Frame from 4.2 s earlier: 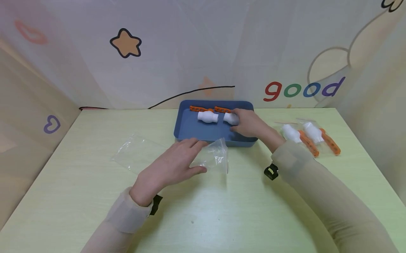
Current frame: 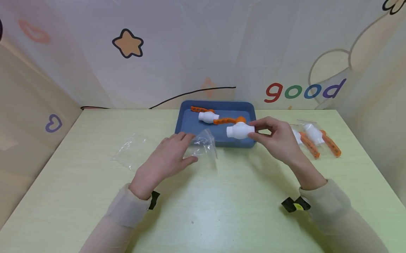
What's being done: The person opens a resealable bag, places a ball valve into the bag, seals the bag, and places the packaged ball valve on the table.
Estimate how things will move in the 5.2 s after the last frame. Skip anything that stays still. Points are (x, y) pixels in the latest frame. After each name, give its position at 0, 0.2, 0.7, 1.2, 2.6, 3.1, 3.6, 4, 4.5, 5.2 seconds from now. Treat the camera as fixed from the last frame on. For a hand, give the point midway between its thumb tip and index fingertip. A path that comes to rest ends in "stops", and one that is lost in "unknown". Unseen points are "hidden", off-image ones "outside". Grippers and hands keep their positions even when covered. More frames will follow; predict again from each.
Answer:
clear resealable plastic bag: (197, 148) (197, 147) (195, 146) (197, 146) (203, 149) (204, 150) (207, 151) (208, 152) (210, 154) (211, 156)
white ball valve with orange handle: (240, 129) (240, 131) (239, 135) (236, 138) (229, 145) (227, 146) (224, 149) (222, 151) (220, 153) (217, 156)
left hand: (199, 147) (198, 146) (197, 145) (198, 146) (205, 151) (206, 151) (208, 152) (210, 153) (212, 155) (215, 156)
right hand: (248, 130) (248, 131) (246, 134) (246, 138) (240, 142) (238, 144) (236, 147) (234, 149) (233, 152) (231, 157)

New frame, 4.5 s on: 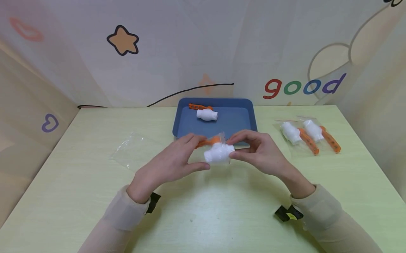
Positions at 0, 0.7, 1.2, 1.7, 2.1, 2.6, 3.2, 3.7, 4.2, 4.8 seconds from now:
clear resealable plastic bag: (208, 152) (209, 154) (210, 157) (210, 159) (210, 160) (210, 158) (209, 152) (209, 151) (211, 154) (213, 156)
white ball valve with orange handle: (218, 151) (215, 154) (215, 157) (213, 159) (212, 160) (210, 158) (208, 152) (209, 151) (213, 155) (217, 156)
left hand: (210, 153) (213, 154) (214, 156) (216, 159) (216, 160) (215, 158) (211, 152) (211, 151) (216, 155) (214, 144)
right hand: (231, 150) (229, 155) (228, 157) (227, 161) (227, 163) (225, 157) (233, 140) (225, 149) (222, 149) (225, 148)

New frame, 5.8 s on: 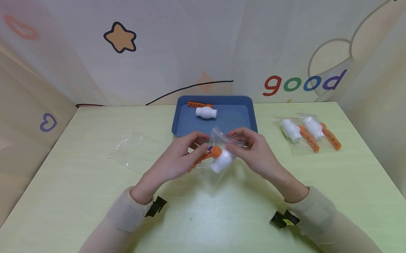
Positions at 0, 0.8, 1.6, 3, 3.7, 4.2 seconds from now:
right hand: (228, 141) (228, 143) (229, 142) (235, 137) (232, 139) (233, 140)

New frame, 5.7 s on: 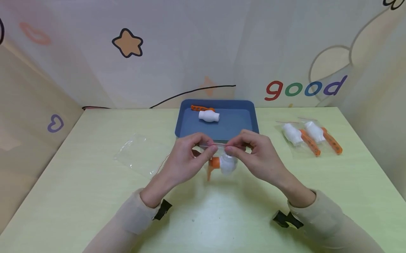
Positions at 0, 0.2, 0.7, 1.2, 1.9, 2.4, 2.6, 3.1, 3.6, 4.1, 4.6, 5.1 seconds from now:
clear resealable plastic bag: (221, 162) (222, 163) (221, 164) (222, 164) (220, 162) (217, 155) (217, 152) (219, 148) (222, 148) (225, 150) (229, 154) (241, 156)
white ball valve with orange handle: (225, 163) (225, 164) (223, 165) (224, 166) (224, 163) (219, 153) (219, 150) (221, 145) (224, 145) (227, 148) (231, 151) (241, 152)
left hand: (218, 148) (219, 149) (220, 150) (222, 151) (221, 151) (216, 142) (214, 138) (211, 134) (209, 134) (211, 137) (217, 142) (219, 147)
right hand: (227, 149) (227, 150) (226, 151) (225, 152) (231, 152) (235, 140) (235, 141) (225, 146) (223, 148) (223, 148) (228, 152) (239, 152)

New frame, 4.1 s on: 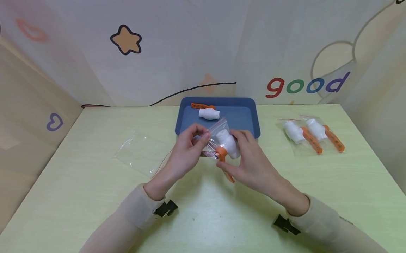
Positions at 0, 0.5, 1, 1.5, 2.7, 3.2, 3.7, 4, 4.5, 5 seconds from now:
clear resealable plastic bag: (226, 149) (230, 153) (241, 154) (258, 155) (301, 169) (317, 173) (324, 172) (326, 170) stops
white ball valve with orange handle: (228, 146) (231, 150) (242, 151) (259, 152) (303, 163) (320, 166) (327, 165) (328, 163) stops
left hand: (212, 135) (218, 141) (219, 146) (217, 152) (213, 163) (212, 163) stops
right hand: (224, 147) (228, 151) (239, 151) (257, 152) (297, 168) (312, 172) (320, 171) (321, 169) (320, 166) (319, 152)

